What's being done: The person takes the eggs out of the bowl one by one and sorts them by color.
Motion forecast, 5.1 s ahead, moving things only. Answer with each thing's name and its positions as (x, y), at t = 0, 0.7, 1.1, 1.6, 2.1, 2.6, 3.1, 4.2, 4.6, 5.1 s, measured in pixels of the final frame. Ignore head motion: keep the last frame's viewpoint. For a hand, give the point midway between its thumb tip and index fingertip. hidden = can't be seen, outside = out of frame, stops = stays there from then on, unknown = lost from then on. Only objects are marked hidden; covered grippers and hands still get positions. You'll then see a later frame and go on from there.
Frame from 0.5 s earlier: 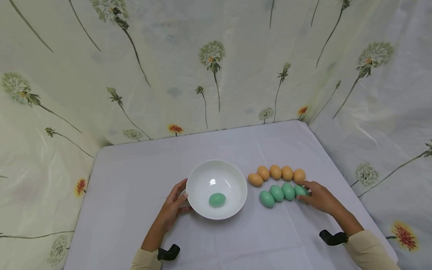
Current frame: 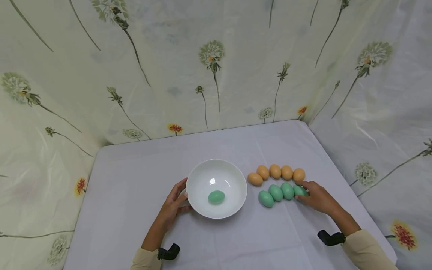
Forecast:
green egg: (217, 197) (217, 197) (217, 197) (217, 197) (217, 197) (216, 201) (224, 194) (318, 174) (324, 181) (319, 186)
right hand: (301, 189) (306, 180) (287, 161) (234, 172) (220, 200) (222, 204) (228, 196) (314, 175) (320, 179) (316, 182)

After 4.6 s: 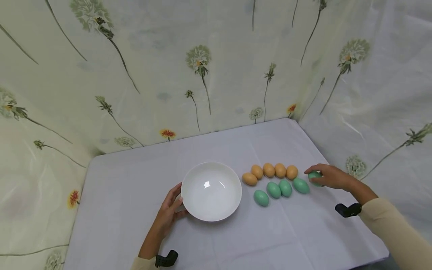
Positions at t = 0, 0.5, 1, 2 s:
green egg: (315, 177) (311, 182) (307, 185) (304, 187)
right hand: (311, 175) (307, 178) (304, 180) (303, 182)

